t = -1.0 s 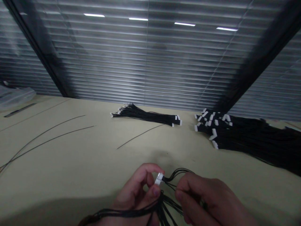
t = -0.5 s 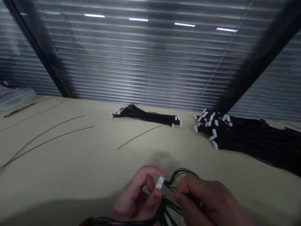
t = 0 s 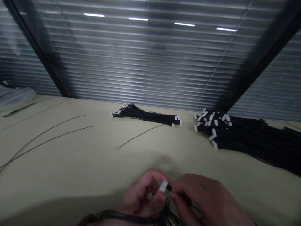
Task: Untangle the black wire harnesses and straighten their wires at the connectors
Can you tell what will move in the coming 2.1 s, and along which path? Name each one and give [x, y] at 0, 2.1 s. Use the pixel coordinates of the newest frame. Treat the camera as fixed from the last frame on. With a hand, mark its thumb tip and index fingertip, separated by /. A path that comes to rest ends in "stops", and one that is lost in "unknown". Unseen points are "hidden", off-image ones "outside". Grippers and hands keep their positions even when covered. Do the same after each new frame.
black wire harness with white connectors: [166, 204] [157, 190]
left hand: [163, 193]/[167, 189] [154, 178]/[162, 179]

